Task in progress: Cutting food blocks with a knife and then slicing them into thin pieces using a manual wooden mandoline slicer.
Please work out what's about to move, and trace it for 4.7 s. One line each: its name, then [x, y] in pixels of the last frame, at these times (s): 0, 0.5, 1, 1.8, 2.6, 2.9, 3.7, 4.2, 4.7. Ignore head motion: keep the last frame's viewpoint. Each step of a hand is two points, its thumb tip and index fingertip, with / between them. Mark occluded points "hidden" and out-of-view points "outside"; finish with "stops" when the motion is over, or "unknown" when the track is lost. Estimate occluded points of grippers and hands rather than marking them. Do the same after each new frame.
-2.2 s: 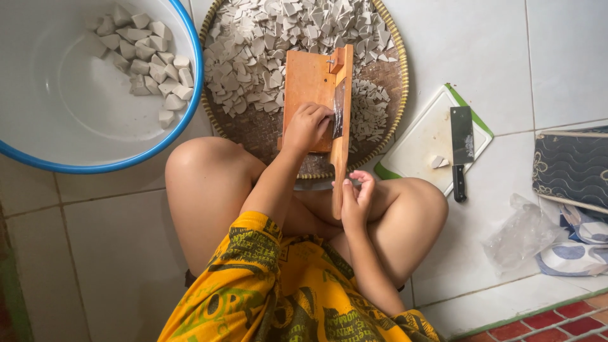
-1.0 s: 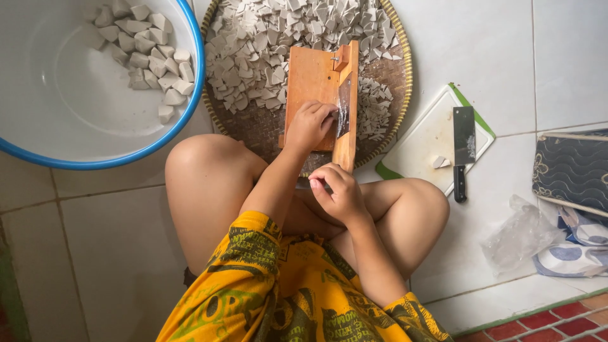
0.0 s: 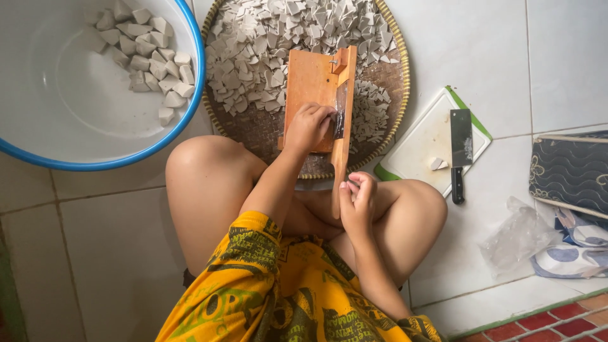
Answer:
right hand: [346, 183]/[353, 179] [346, 180]/[360, 175] [350, 181]/[360, 171] [306, 181]/[308, 186] [343, 177]/[340, 176] [337, 182]/[349, 177] [338, 187]/[344, 180] [311, 189]/[312, 184] [308, 183]/[308, 180]

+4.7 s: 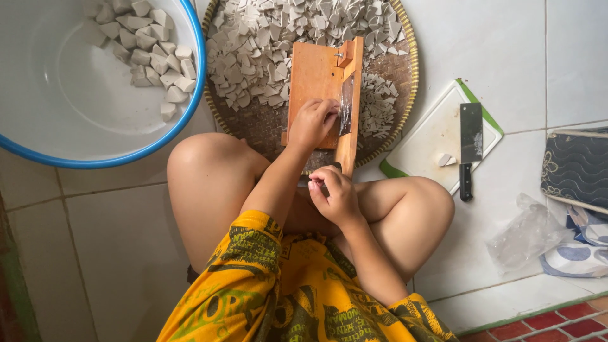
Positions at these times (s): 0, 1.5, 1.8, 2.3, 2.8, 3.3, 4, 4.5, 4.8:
small heap of thin food slices: [378, 104] [378, 104] [378, 104] [378, 104] [378, 104] [382, 106] [393, 106] [399, 113] [399, 113]
left hand: [335, 115]/[335, 108] [336, 114]/[337, 108] [337, 115]/[338, 106] [336, 113]/[336, 108] [336, 118]/[341, 109] [333, 115]/[335, 101] [329, 108]/[330, 97] [391, 104]/[400, 100] [346, 107]/[357, 100]
right hand: [312, 181]/[311, 178] [349, 174]/[359, 161] [328, 176]/[329, 165] [325, 175]/[325, 167] [371, 167]/[360, 168] [347, 119]/[343, 106] [365, 114]/[365, 113] [416, 121]/[418, 116] [384, 124]/[382, 111]

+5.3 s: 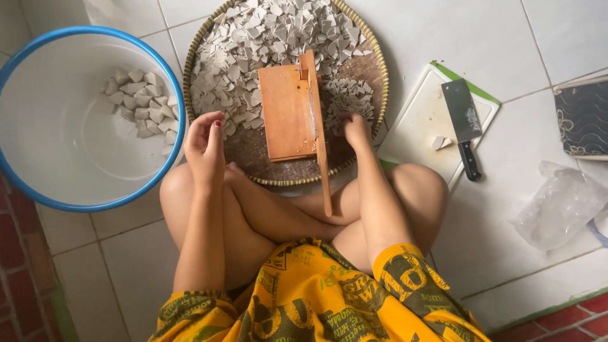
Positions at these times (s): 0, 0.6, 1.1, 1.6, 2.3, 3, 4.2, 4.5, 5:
pale wedge-shaped food block: [438, 143] [438, 143] [438, 143] [438, 143] [438, 143] [438, 142] [359, 116] [317, 137] [298, 120]
small heap of thin food slices: [349, 101] [358, 93] [358, 91] [354, 95] [354, 100] stops
left hand: [216, 123]/[221, 112] [231, 114]/[235, 105] [238, 115]/[246, 110] [240, 118]/[247, 115] [238, 118]/[246, 113] [246, 120]/[253, 117] [295, 132]/[298, 116] [314, 136]/[316, 118] [303, 126]/[297, 113]
right hand: [344, 121]/[337, 118] [337, 94]/[334, 95] [360, 89]/[350, 92] [331, 94]/[337, 100] [323, 121]/[321, 118] [444, 132]/[452, 127] [357, 121]/[368, 109] [319, 140]/[322, 134] [330, 133]/[335, 118]

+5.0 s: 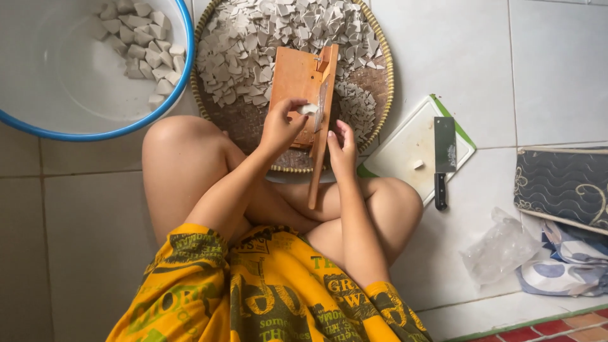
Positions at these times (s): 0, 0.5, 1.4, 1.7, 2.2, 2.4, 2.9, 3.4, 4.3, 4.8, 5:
wooden mandoline slicer: [304, 95] [309, 94] [299, 91] [301, 90] [294, 85] [294, 86] [296, 86] [296, 87] [300, 91] [292, 84] [293, 85]
right hand: [332, 132]/[339, 119] [328, 139]/[336, 137] [320, 156]/[327, 151] [322, 155]/[329, 149] [279, 165]/[279, 168] [278, 165]/[285, 173] [275, 168]/[290, 179] [310, 166]/[311, 177] [319, 170]/[334, 170] [278, 169]/[282, 172] [275, 167]/[280, 170]

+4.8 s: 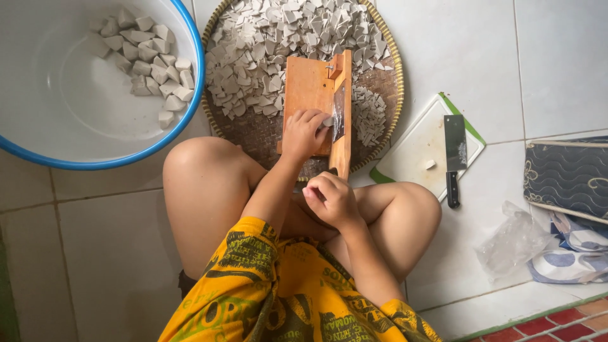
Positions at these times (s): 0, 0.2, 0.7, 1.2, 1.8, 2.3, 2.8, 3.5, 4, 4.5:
right hand: [305, 188]/[309, 190] [302, 186]/[306, 188] [294, 192]/[305, 190] [340, 182]/[347, 176] [341, 184]/[365, 165] [318, 194]/[314, 184] [297, 189]/[297, 186] [296, 189]/[303, 190] [328, 190]/[346, 178] [354, 184]/[362, 177]

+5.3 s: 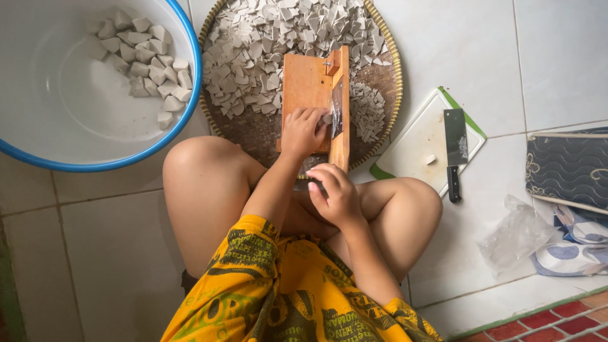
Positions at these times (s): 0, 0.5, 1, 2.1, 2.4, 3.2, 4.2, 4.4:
right hand: [310, 182]/[308, 172] [300, 184]/[299, 174] [338, 176]/[346, 163] [344, 178]/[357, 161] [315, 181]/[315, 166] [332, 171]/[338, 162] [305, 181]/[300, 173] [301, 181]/[299, 173]

